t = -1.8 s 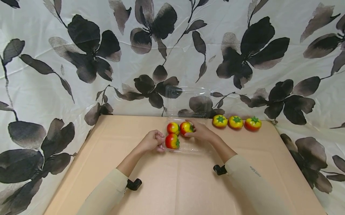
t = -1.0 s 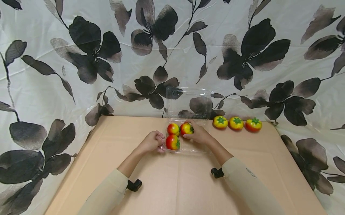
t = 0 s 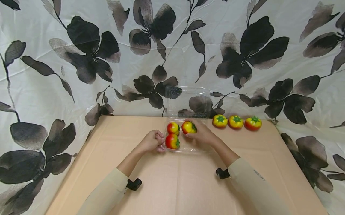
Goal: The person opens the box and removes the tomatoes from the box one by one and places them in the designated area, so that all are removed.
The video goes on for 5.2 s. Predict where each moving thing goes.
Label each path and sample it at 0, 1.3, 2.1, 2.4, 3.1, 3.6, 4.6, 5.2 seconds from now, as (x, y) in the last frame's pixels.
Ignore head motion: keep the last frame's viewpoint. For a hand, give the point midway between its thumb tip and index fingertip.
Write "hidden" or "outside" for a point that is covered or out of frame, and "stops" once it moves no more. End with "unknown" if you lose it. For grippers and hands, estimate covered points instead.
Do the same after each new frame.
red and yellow tomato: (189, 127) (202, 129) (219, 129) (222, 130) (222, 134) stops
right hand: (185, 128) (197, 129) (217, 129) (220, 131) (219, 134) stops

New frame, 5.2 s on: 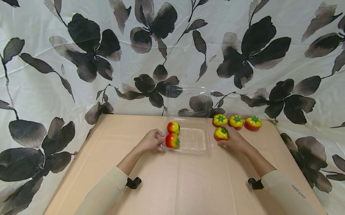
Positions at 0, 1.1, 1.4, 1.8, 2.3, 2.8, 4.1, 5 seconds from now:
right hand: (219, 134) (219, 134) (220, 133) (222, 132) (213, 130) (196, 131) (171, 140) (168, 140)

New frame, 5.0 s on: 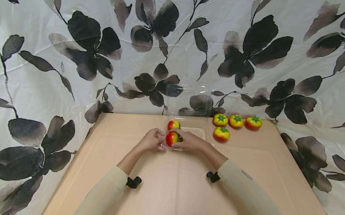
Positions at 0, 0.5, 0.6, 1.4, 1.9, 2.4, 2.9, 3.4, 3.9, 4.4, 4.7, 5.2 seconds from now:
red and yellow tomato: (174, 139) (177, 139) (178, 139) (183, 139) (186, 139) (189, 138) (199, 135) (213, 133) (225, 132) (234, 133) (239, 134) (242, 135)
right hand: (169, 139) (171, 139) (172, 139) (178, 140) (181, 140) (184, 139) (194, 137) (209, 134) (224, 132) (233, 133) (237, 134) (240, 135)

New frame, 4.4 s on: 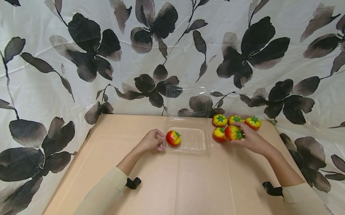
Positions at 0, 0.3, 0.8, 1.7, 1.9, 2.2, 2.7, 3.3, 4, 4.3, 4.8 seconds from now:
red and yellow tomato: (233, 133) (238, 134) stops
right hand: (232, 133) (236, 134) (240, 135) (237, 136) (238, 136) (237, 136) (237, 136) (237, 135) (241, 135) (241, 133) (225, 129)

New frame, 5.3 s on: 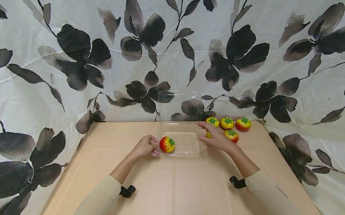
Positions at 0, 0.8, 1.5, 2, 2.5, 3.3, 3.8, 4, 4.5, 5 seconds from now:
red and yellow tomato: (167, 145) (167, 145) (167, 145) (167, 143) (167, 143) (168, 144) (169, 143) (171, 142) (179, 138) (187, 132)
right hand: (197, 131) (179, 137) (168, 139) (165, 141) (163, 141) (163, 144) (164, 143) (166, 142) (174, 138) (183, 132)

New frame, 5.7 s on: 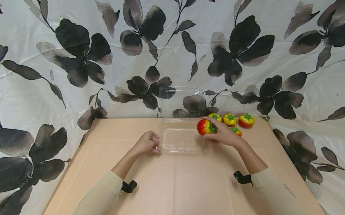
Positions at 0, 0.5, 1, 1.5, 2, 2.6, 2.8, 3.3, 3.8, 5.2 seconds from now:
red and yellow tomato: (206, 127) (223, 125) (235, 125) (247, 124) (251, 130) (252, 133) stops
right hand: (202, 127) (220, 124) (232, 123) (243, 124) (249, 129) (252, 133) stops

